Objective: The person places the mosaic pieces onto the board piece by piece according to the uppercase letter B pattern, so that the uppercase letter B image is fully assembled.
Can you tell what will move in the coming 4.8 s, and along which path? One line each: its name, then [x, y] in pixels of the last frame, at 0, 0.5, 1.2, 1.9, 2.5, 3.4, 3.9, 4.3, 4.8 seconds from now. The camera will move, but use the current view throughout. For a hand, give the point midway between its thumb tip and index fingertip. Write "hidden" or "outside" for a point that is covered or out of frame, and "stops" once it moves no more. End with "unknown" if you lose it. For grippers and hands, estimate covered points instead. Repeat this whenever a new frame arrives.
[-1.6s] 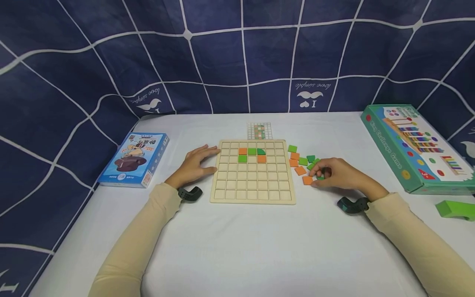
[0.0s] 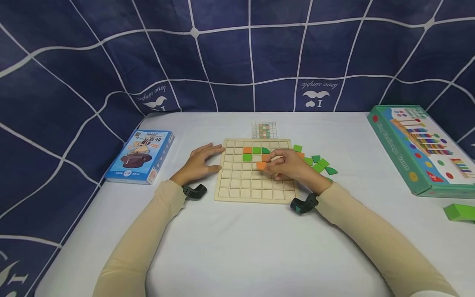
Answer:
orange square tile: [261, 166] [249, 163] stops
right hand: [264, 167] [250, 164] [247, 167] [248, 161] [281, 133] [301, 139] [298, 147] stops

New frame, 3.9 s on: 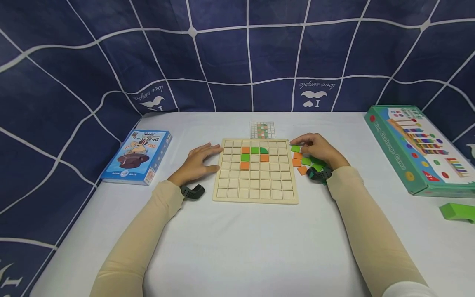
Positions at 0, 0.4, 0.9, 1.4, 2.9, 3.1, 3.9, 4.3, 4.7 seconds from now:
light green square tile: [295, 148] [296, 148] [294, 145] [292, 141] [255, 158] [255, 164] stops
right hand: [296, 147] [297, 147] [297, 146] [295, 142] [257, 161] [257, 165] [255, 166] [265, 156] [291, 153]

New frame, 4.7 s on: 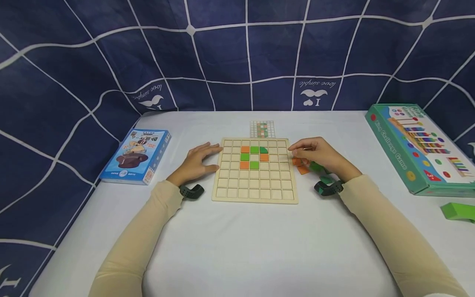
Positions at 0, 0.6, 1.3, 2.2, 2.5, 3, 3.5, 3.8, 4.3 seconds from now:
dark green quarter-circle tile: [314, 158] [314, 158] [314, 158] [315, 155] [306, 153] [285, 158] [270, 163] [265, 165] [263, 166]
right hand: [290, 153] [313, 150] [313, 156] [316, 155] [309, 153] [287, 158] [270, 161] [265, 163] [264, 164]

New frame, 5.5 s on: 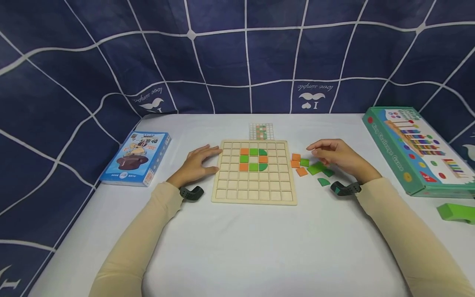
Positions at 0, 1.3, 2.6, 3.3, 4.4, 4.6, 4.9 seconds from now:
light green square tile: [321, 165] [321, 163] [309, 157] [273, 168] [243, 174] stops
right hand: [309, 153] [323, 160] [313, 159] [277, 170] [244, 177] stops

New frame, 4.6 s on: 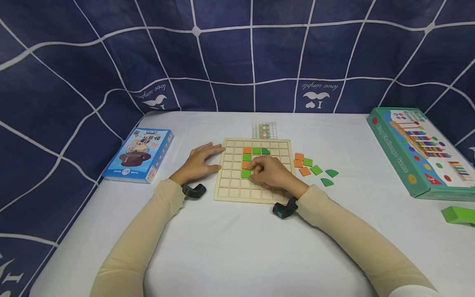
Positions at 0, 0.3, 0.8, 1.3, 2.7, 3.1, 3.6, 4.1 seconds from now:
orange square tile: [299, 157] [299, 157] [299, 157] hidden [299, 156] [305, 152] [304, 151] [301, 147]
right hand: [246, 176] [245, 176] [253, 169] [282, 149] [297, 154] [305, 150] [305, 153] [301, 149]

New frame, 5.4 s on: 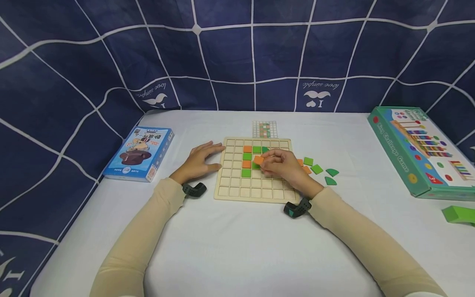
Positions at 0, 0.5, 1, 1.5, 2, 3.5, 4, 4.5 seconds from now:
orange square tile: [259, 160] [257, 171] stops
dark green quarter-circle tile: [330, 181] [330, 181] [330, 181] [330, 181] hidden [330, 181] [329, 173] [316, 169]
right hand: [260, 162] [258, 173] [258, 175] [259, 174] [282, 169] [328, 184] [328, 177] [316, 169]

